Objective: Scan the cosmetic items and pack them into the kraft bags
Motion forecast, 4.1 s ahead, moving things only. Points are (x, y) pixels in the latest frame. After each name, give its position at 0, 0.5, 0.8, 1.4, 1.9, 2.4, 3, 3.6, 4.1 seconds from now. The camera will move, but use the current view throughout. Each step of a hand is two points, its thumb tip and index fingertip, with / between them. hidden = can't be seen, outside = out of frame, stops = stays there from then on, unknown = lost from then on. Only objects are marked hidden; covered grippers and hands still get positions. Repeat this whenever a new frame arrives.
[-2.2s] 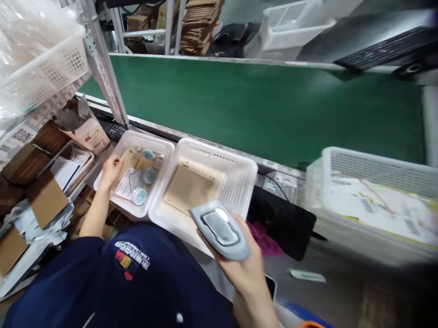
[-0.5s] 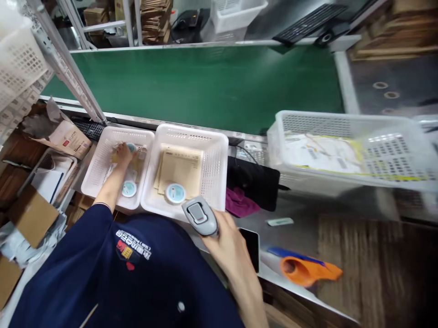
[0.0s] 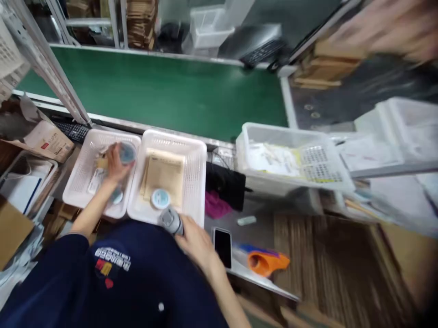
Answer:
gray handheld barcode scanner: (170, 220) (173, 201) (168, 200) (177, 204) (168, 199) (183, 223) (147, 211) (175, 223) (154, 217)
round blue-lidded cosmetic jar: (126, 153) (165, 176) (163, 174) stops
round blue-lidded cosmetic jar: (116, 195) (116, 195) (116, 195) (116, 195) (116, 195) (115, 197) (140, 184) (157, 190) (157, 190)
clear packet with white label: (96, 180) (96, 180) (96, 180) (96, 180) (96, 180) (96, 180) (96, 180) (113, 189) (139, 178)
left hand: (133, 164)/(121, 148) (163, 186)/(168, 164) (159, 185)/(163, 162) (163, 184)/(161, 158) (167, 182)/(162, 158) (122, 192)/(118, 183) (142, 192)/(139, 170) (109, 181)/(106, 176) (136, 167)/(131, 163)
right hand: (181, 238)/(174, 220) (184, 215)/(174, 191) (175, 214)/(167, 191) (178, 215)/(178, 196) (169, 213)/(171, 190) (177, 229)/(182, 213) (160, 224)/(151, 197) (173, 231)/(173, 212) (166, 230)/(156, 201)

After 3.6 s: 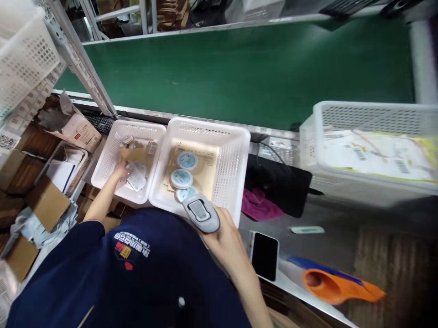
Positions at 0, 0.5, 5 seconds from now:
gray handheld barcode scanner: (201, 213) (177, 204) (216, 200)
clear packet with white label: (136, 176) (161, 162) (177, 184)
small clear cosmetic bottle: (151, 148) hidden (142, 150)
left hand: (133, 168)/(130, 163) (158, 152)/(154, 149) (149, 141)/(145, 143)
right hand: (199, 221)/(200, 201) (190, 219)/(179, 189) (210, 211)/(210, 193)

